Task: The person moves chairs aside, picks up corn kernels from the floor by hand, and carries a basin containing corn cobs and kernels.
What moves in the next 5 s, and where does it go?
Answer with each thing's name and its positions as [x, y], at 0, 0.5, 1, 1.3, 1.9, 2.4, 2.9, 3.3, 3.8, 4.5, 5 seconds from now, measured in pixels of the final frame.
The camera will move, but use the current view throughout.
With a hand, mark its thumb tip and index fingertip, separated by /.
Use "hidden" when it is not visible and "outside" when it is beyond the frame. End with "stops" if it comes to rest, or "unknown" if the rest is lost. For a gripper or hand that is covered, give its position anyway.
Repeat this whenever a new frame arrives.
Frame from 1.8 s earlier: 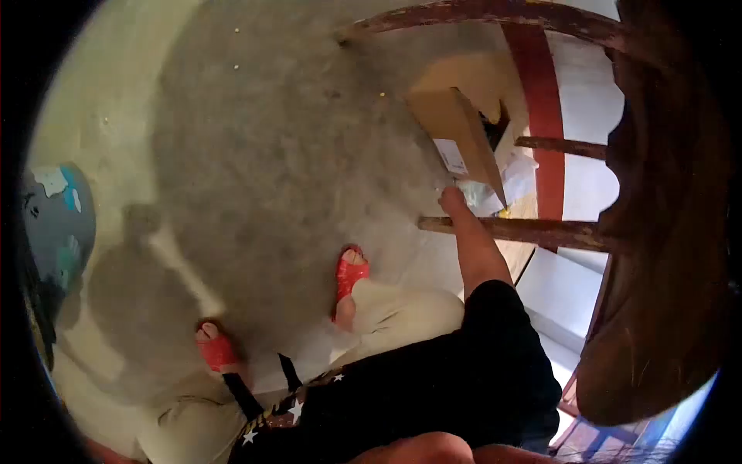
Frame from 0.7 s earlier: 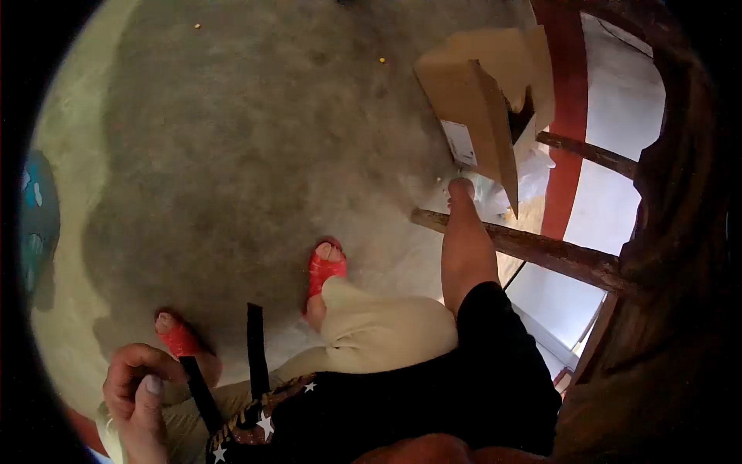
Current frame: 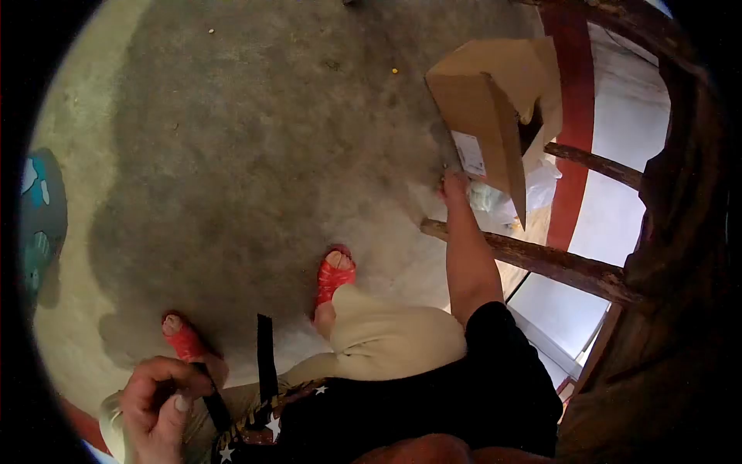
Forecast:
left hand: [181, 400]/[180, 376] [202, 402]/[198, 382] [195, 412]/[195, 385] [208, 419]/[210, 390] [257, 453]/[252, 426] [295, 457]/[284, 430] outside/[328, 463] [280, 434]/[278, 413] [155, 388]/[163, 374] unknown
right hand: [450, 167]/[448, 169] [452, 144]/[453, 147] [424, 137]/[427, 137] [403, 72]/[404, 69] [316, 62]/[316, 58] unknown

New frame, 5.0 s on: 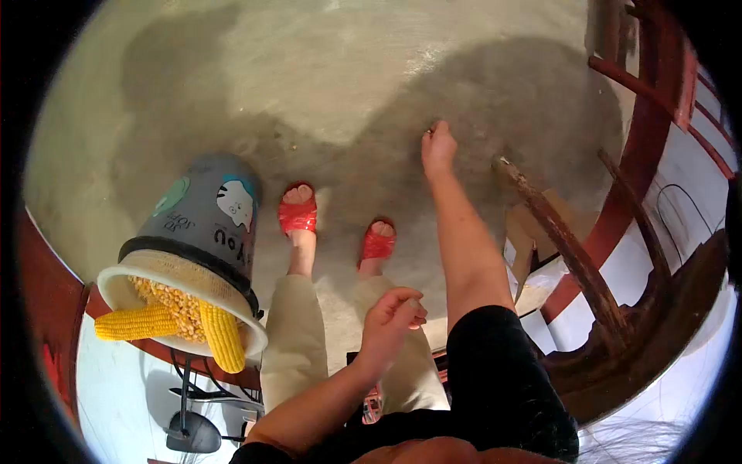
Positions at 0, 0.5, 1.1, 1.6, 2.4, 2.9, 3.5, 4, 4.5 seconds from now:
left hand: [412, 301]/[418, 296] [421, 315]/[429, 308] [431, 330]/[437, 316] [437, 320]/[446, 319] [363, 246]/[369, 246] [380, 224]/[388, 226] outside unknown
right hand: [427, 133]/[435, 128] [320, 153]/[318, 148] [294, 148]/[292, 142] [158, 285]/[144, 277] [242, 332]/[241, 318] [255, 175]/[265, 176] unknown

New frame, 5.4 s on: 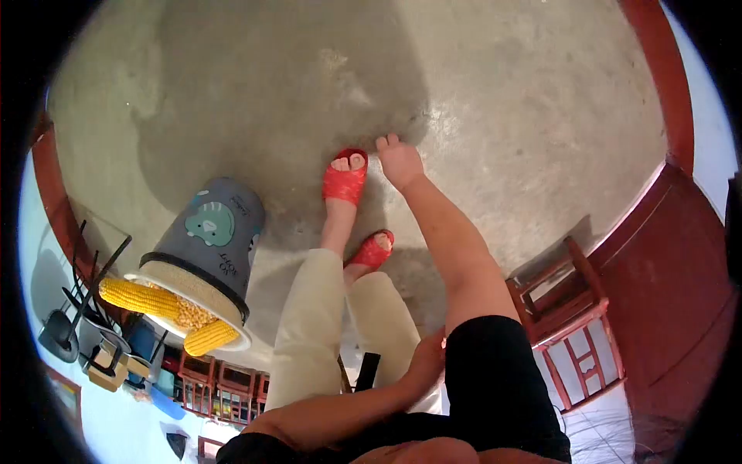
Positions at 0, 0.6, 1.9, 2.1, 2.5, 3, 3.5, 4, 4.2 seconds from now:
left hand: [465, 335]/[467, 330] [463, 325]/[470, 324] [596, 38]/[604, 47] [642, 82]/[643, 83] unknown
right hand: [386, 152]/[386, 148] [390, 146]/[389, 138] [637, 40]/[632, 36] [610, 29]/[607, 31] outside unknown

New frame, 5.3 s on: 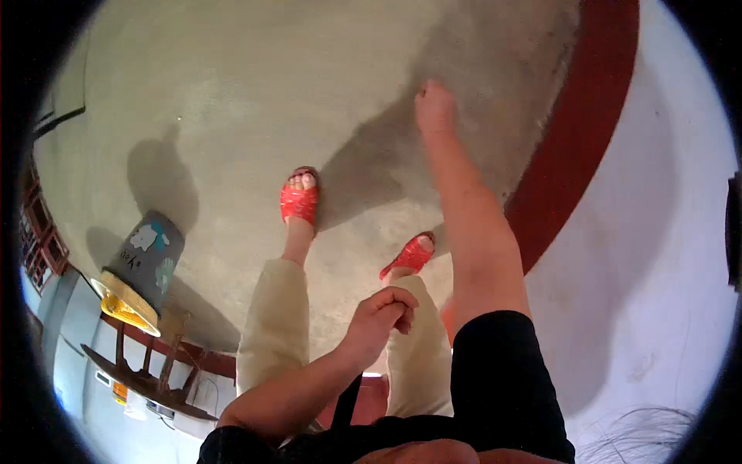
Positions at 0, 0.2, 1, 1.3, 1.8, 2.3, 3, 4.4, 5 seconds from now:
left hand: [401, 308]/[411, 307] [393, 306]/[405, 302] [267, 259]/[282, 261] [208, 271]/[218, 273] [146, 255]/[146, 251] [140, 254]/[137, 253] [141, 254]/[139, 255] [147, 337]/[152, 342] [148, 327]/[153, 322]
right hand: [422, 93]/[425, 91] [422, 91]/[424, 87] [270, 303]/[255, 290] [161, 237]/[164, 229] [179, 120]/[179, 114] [149, 168]/[150, 164] [194, 150]/[196, 141] [94, 267]/[89, 267] [82, 305]/[80, 305]

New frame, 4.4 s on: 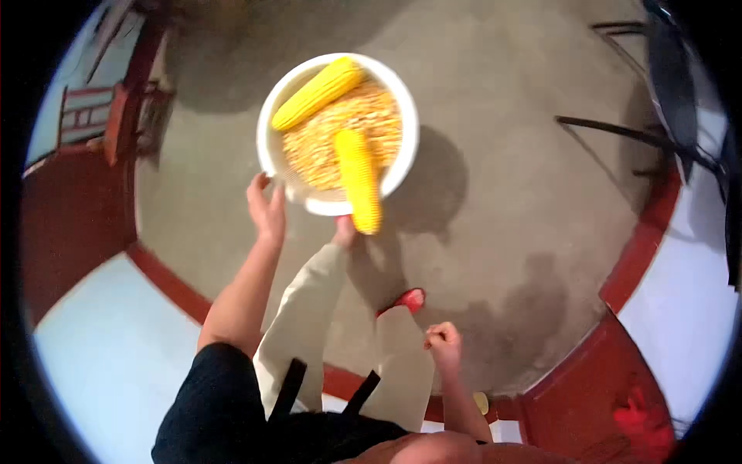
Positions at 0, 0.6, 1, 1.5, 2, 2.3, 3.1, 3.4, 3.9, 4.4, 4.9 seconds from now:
white basin of corn cobs and kernels: [337, 133] [329, 129] [326, 129] [333, 124] [332, 122] [325, 114] [339, 136] [333, 129] [331, 116] stops
gray cartoon-printed trash bin: [378, 159] [378, 159] [378, 159] [378, 159] [378, 159] [378, 159] [378, 159] [366, 102] [373, 97] [364, 107] [364, 107]
black metal-framed chair: [675, 99] [675, 99] [675, 99] [675, 99] [675, 99] [675, 99] [675, 99] [675, 99] [675, 99] [675, 116] [667, 89]
left hand: [280, 185]/[264, 174] [286, 170]/[287, 168] [282, 173]/[285, 168] [281, 172]/[283, 165] [271, 171]/[272, 163] [274, 170]/[275, 164] [285, 165]/[291, 172] [284, 173]/[291, 177] [285, 171]/[286, 172] [291, 252]/[293, 256] [313, 296]/[317, 301]
right hand: [429, 340]/[433, 340] [418, 247]/[422, 243] [409, 186]/[412, 183] [422, 118]/[422, 116] [422, 89]/[421, 92] [389, 77]/[391, 85] [423, 103]/[438, 102] [385, 92]/[391, 90] [383, 72]/[383, 71] [696, 217]/[700, 214] [712, 171]/[708, 168]

